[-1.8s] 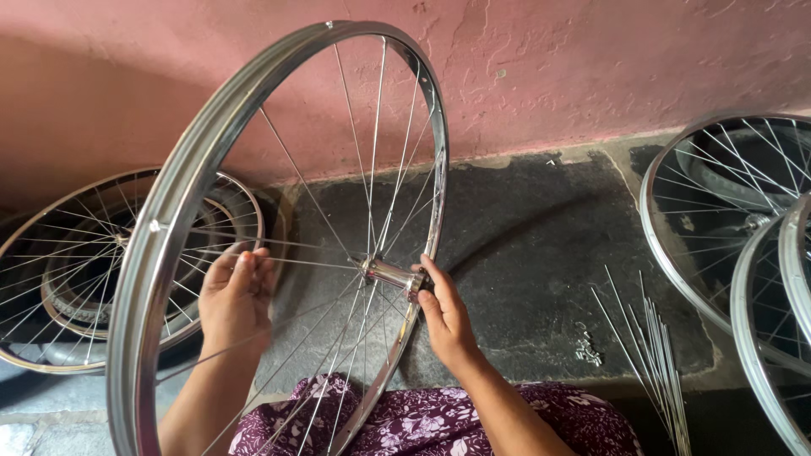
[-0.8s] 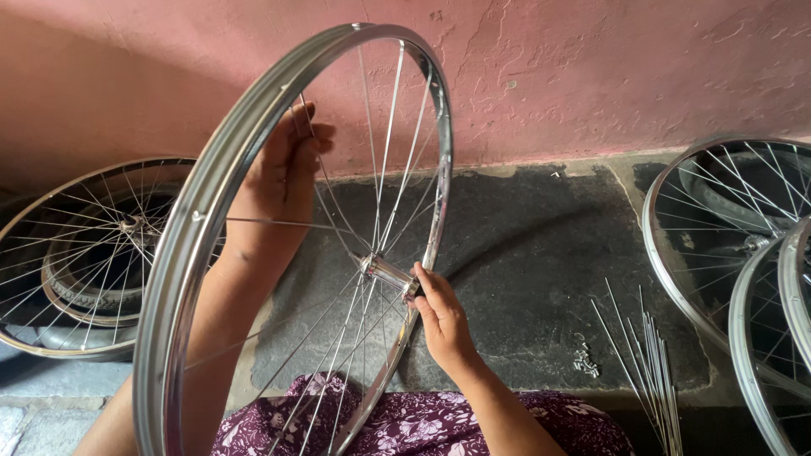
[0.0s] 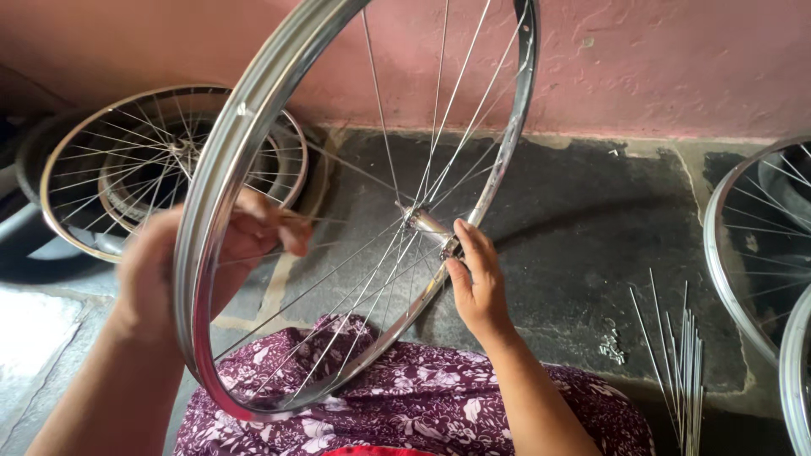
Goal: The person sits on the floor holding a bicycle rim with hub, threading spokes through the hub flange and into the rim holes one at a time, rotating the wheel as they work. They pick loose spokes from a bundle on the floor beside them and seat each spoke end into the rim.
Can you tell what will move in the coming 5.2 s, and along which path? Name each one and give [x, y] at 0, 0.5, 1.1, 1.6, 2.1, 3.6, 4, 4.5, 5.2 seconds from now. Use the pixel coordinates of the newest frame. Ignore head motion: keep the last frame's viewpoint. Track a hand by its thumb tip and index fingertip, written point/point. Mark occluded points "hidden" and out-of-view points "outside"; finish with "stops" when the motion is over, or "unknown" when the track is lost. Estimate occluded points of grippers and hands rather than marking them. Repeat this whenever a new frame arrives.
partly laced silver bicycle wheel: [418, 219] [420, 222] [432, 198] [474, 199] [464, 199] [374, 237] [371, 237] [394, 229] [374, 235]
small silver spoke nipple: hidden hidden hidden hidden hidden hidden outside outside [418, 417]
left hand: [226, 252]/[263, 238] [231, 313]/[267, 235] [281, 176]/[317, 123] [349, 139]/[379, 101] [320, 162]/[354, 123] [407, 409]/[406, 346] [391, 333]/[405, 320] [423, 338]/[444, 328] [426, 299]/[431, 308]
right hand: [450, 259]/[459, 225] [442, 267]/[455, 233] [523, 238]/[530, 213] [636, 324]/[636, 304] [611, 312]/[613, 314] outside outside outside [502, 422]/[501, 416]

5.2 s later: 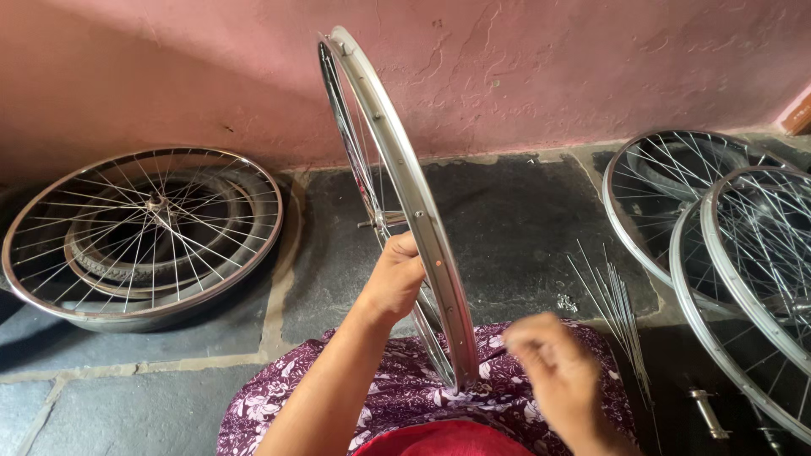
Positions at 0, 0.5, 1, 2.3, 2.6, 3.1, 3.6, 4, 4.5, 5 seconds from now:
small silver spoke nipple: [461, 327] [466, 263] hidden hidden hidden hidden hidden hidden hidden hidden
left hand: [442, 255]/[445, 263] [446, 259]/[459, 257] [450, 257]/[459, 252] [442, 279]/[451, 272] [453, 270]/[457, 277] [453, 271]/[460, 278] [454, 270]/[460, 274] [452, 281]/[458, 273] [450, 281]/[457, 282] [450, 281]/[468, 277]
right hand: [510, 341]/[509, 336] [476, 266]/[474, 251] [468, 267]/[462, 245] [460, 278]/[442, 250] [365, 149]/[378, 69] [378, 122]/[371, 53] [369, 112]/[371, 11] [381, 127]/[368, 50] [366, 77]/[364, 21] [466, 292]/[466, 275]

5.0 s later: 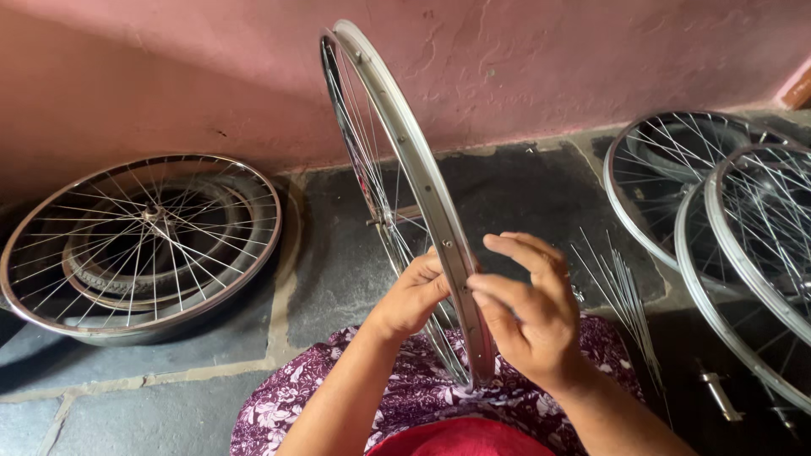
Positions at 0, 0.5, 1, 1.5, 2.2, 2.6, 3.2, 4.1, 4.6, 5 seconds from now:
left hand: [456, 279]/[474, 274] [457, 279]/[471, 257] [464, 274]/[476, 264] [462, 276]/[484, 264] [449, 280]/[465, 271] [451, 273]/[470, 263] [445, 284]/[459, 266] [442, 279]/[460, 272] [355, 260]/[313, 203] [368, 278]/[317, 216]
right hand: [474, 291]/[474, 274] [466, 288]/[471, 276] [452, 284]/[460, 236] [472, 296]/[472, 286] [465, 296]/[463, 284] [465, 289]/[469, 278] [452, 325]/[460, 288] [434, 368]/[463, 307] [362, 378]/[369, 311] [389, 427]/[384, 375]

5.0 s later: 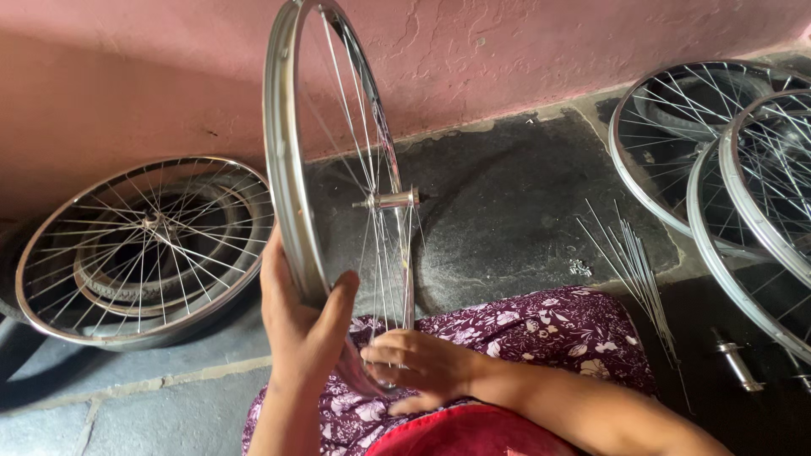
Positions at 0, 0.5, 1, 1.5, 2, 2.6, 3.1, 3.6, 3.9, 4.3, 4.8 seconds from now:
partly laced silver bicycle wheel: [380, 201] [386, 209] [400, 204] [385, 195] [377, 190] [378, 191] [380, 191] [380, 191] [379, 193] [382, 192] [389, 197]
thin steel spoke: hidden hidden hidden [564, 169] [524, 186] [501, 191] [496, 193] [494, 193] [489, 195] [465, 198] [416, 201]
left hand: [348, 278]/[287, 219] [317, 353]/[264, 267] [300, 343]/[260, 256] [272, 309]/[233, 237] [242, 297]/[200, 225] [239, 303]/[198, 227] [243, 303]/[200, 231] [243, 300]/[202, 229] [243, 302]/[200, 231] [250, 306]/[208, 233] [291, 298]/[248, 248]
right hand: [390, 419]/[378, 370] [637, 297]/[649, 285] [666, 305]/[672, 313] [580, 179]/[564, 164] [579, 182]/[548, 185] [548, 184]/[520, 188] [545, 184]/[518, 189] [544, 185]/[518, 190] [534, 185]/[512, 190] [502, 193]/[490, 196] [409, 209]/[420, 192]

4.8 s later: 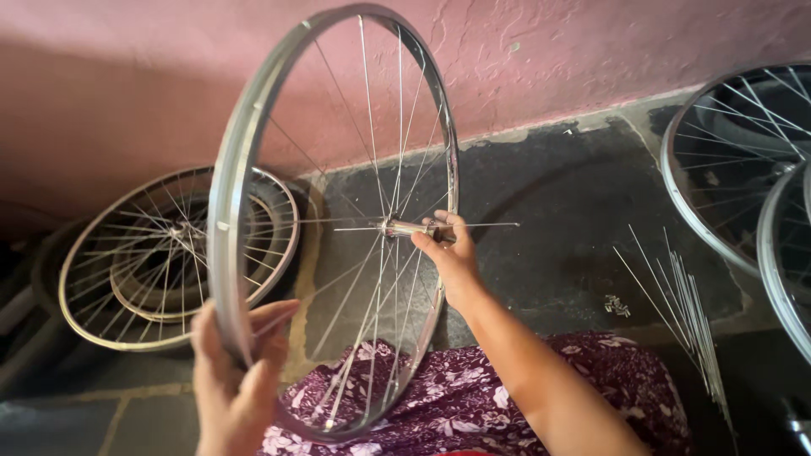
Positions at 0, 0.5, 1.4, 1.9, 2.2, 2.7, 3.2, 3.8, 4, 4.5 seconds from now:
partly laced silver bicycle wheel: [393, 228] [386, 232] [394, 237] [390, 237] [392, 236] [380, 240] [386, 234] [372, 246] stops
thin steel spoke: [428, 227] [425, 232] [316, 228] [309, 217] [309, 198] [304, 206] [309, 234] [299, 307] [300, 304] hidden
left hand: [272, 346]/[231, 289] [339, 229]/[355, 224] [268, 217]/[262, 217] [300, 191]/[255, 208] [309, 162]/[288, 161] [277, 182]/[285, 181] [259, 240]/[283, 208] [198, 352]/[253, 273] [254, 342]/[281, 283] [281, 415]/[283, 369]
right hand: [419, 237]/[434, 217] [409, 242]/[423, 221] [415, 244]/[430, 223] [409, 244]/[423, 223] [411, 242]/[425, 224] [396, 245]/[411, 225] [404, 239]/[419, 210] [409, 242]/[393, 230] [412, 244]/[393, 224] [605, 308]/[599, 290]

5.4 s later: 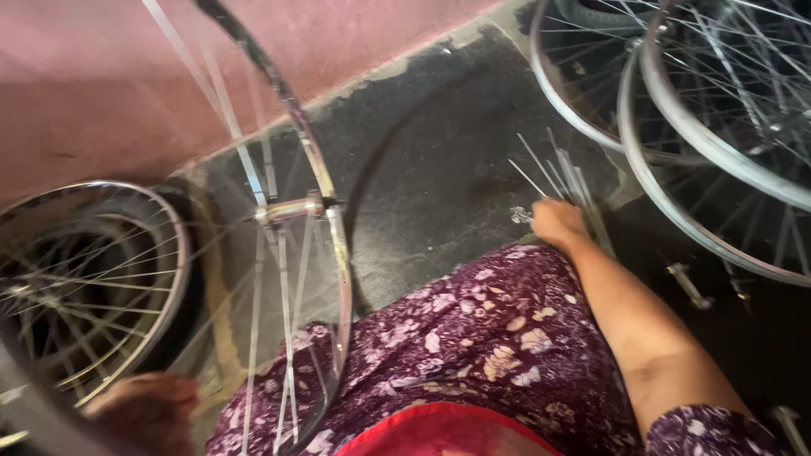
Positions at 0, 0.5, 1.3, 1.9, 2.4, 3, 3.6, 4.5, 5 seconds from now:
partly laced silver bicycle wheel: [274, 213] [249, 223] [268, 210] [266, 204] [260, 216] [246, 219] [217, 261] [235, 251] [199, 281]
small silver spoke nipple: hidden hidden hidden hidden hidden hidden hidden [372, 439] [387, 444]
left hand: [185, 416]/[181, 384] [196, 431]/[188, 380] [109, 423]/[141, 410] [165, 418]/[152, 390] [209, 445]/[183, 404] [218, 419]/[193, 401] [338, 332]/[313, 307] [333, 284]/[338, 277] [290, 314]/[310, 301]
right hand: [537, 213]/[537, 212] [552, 218]/[565, 217] [507, 251]/[498, 222] [524, 248]/[508, 231] [510, 267]/[498, 231] [568, 246]/[558, 240] [407, 421]/[395, 419] [380, 438]/[371, 428] [398, 428]/[390, 431]

